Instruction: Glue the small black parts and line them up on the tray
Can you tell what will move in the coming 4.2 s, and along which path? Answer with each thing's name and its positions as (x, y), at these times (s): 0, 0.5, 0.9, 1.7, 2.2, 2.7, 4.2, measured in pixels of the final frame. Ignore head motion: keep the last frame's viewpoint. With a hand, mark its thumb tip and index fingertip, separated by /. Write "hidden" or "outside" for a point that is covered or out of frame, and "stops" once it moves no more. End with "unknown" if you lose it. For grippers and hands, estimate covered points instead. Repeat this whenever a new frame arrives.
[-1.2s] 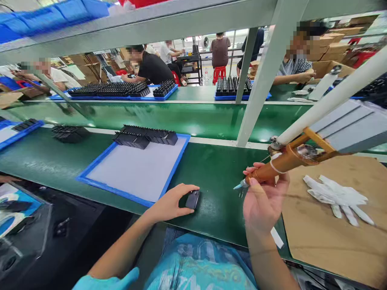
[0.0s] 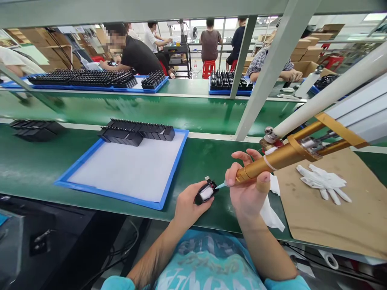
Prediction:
gold glue dispenser gun: (278, 159) (280, 161) (273, 160) (274, 162) (286, 163) (292, 163) (292, 166)
black charger housing: (206, 192) (208, 193) (211, 189) (213, 189) (198, 188) (199, 189) (200, 193)
left hand: (210, 197)/(207, 184) (211, 198)/(209, 185) (216, 195)/(213, 183) (219, 194)/(215, 182) (194, 181)/(201, 174) (204, 189)/(207, 182) (195, 178)/(203, 174)
right hand: (266, 171)/(249, 152) (269, 173)/(251, 155) (263, 174)/(248, 151) (266, 182)/(246, 156) (282, 181)/(268, 161) (284, 179)/(274, 161) (280, 179)/(274, 162)

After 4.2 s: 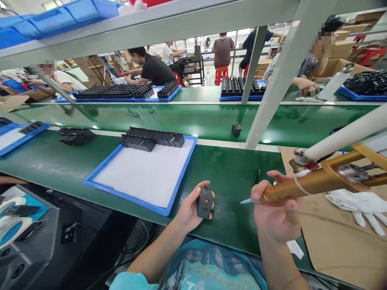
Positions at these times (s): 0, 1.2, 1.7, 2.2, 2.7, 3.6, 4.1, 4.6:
gold glue dispenser gun: (305, 184) (319, 179) (319, 178) (304, 180) (285, 178) (280, 180) (277, 180) (271, 185)
black charger housing: (236, 130) (236, 130) (211, 161) (202, 203) (201, 203) (209, 206) (209, 204) (218, 203)
left hand: (201, 187)/(209, 183) (216, 132)/(211, 118) (212, 172)/(210, 153) (208, 206)/(208, 190) (203, 197)/(205, 186) (218, 207)/(215, 193) (217, 205)/(216, 193) (228, 207)/(225, 191)
right hand: (291, 198)/(284, 178) (283, 195)/(280, 176) (281, 197)/(281, 178) (278, 192)/(283, 175) (267, 190)/(268, 173) (265, 190)/(255, 166) (267, 191)/(260, 166) (260, 194)/(247, 174)

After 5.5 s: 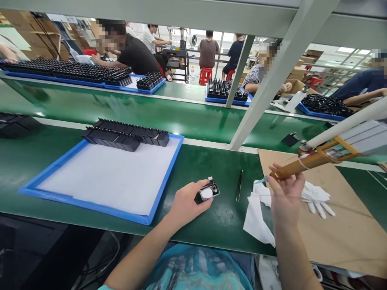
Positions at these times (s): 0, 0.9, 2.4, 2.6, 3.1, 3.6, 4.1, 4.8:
gold glue dispenser gun: (299, 165) (294, 133) stops
black charger housing: (207, 192) (207, 192) (216, 202) (216, 203) (207, 195) (205, 188) (204, 193) (199, 196)
black tweezers: (239, 185) (231, 178) (240, 197) (244, 194) (247, 185) (241, 189) (242, 194) (238, 195)
left hand: (209, 198)/(211, 182) (207, 195)/(209, 184) (219, 210)/(220, 193) (218, 213)/(217, 194) (210, 201)/(209, 187) (203, 181)/(209, 177) (209, 192)/(210, 188) (194, 181)/(201, 181)
right hand: (268, 176)/(291, 163) (237, 186)/(233, 176) (236, 205)/(238, 201) (240, 201)/(243, 198) (248, 183)/(245, 172) (236, 188)/(238, 172) (236, 187)/(237, 171) (236, 184)/(236, 176)

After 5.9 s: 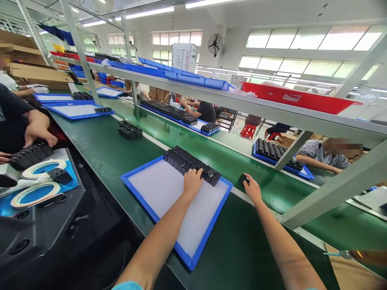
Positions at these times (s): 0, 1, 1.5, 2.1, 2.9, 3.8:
gold glue dispenser gun: (366, 255) (366, 255) outside outside outside outside
black charger housing: (245, 179) (272, 272) (271, 273) (278, 273) (273, 280) (269, 274)
left hand: (202, 178)/(202, 170) (264, 282)/(262, 237) outside/(274, 246) (269, 270)/(276, 261) outside/(278, 268) (269, 287)/(270, 267)
right hand: (242, 180)/(244, 177) outside (369, 255)/outside outside/(363, 266) outside/(355, 266) outside/(357, 268)

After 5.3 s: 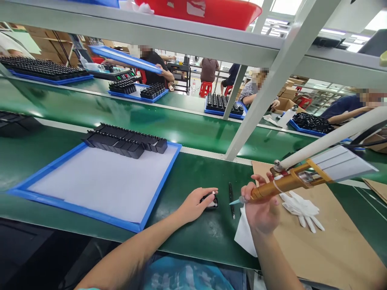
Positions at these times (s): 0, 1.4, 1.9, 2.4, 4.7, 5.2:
gold glue dispenser gun: (279, 185) (282, 186) (282, 185) (280, 186) (273, 175) (305, 156)
black charger housing: (210, 201) (204, 198) (202, 202) (198, 197) hidden hidden
black charger housing: hidden (270, 151) (270, 151) (270, 151) (270, 151) (249, 175)
left hand: (213, 196)/(218, 190) (201, 183)/(206, 183) (200, 185)/(206, 187) (200, 199)/(201, 183) (217, 148)/(210, 136) unknown
right hand: (276, 195)/(267, 176) (276, 196)/(270, 179) (273, 193)/(271, 179) (272, 192)/(273, 177) (257, 184)/(260, 171) (288, 194)/(294, 187)

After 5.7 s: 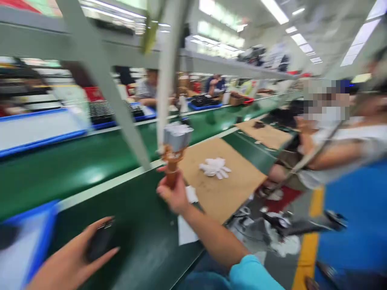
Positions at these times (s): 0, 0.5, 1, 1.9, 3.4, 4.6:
gold glue dispenser gun: (173, 165) (174, 166) (173, 166) (158, 196) (138, 209) (169, 183)
black charger housing: (110, 241) (112, 278) (104, 283) outside outside (103, 286)
right hand: (159, 184)/(159, 172) (161, 189)/(165, 176) (160, 191)/(164, 175) (149, 219)/(142, 205) (122, 239)/(114, 227) (169, 198)/(159, 183)

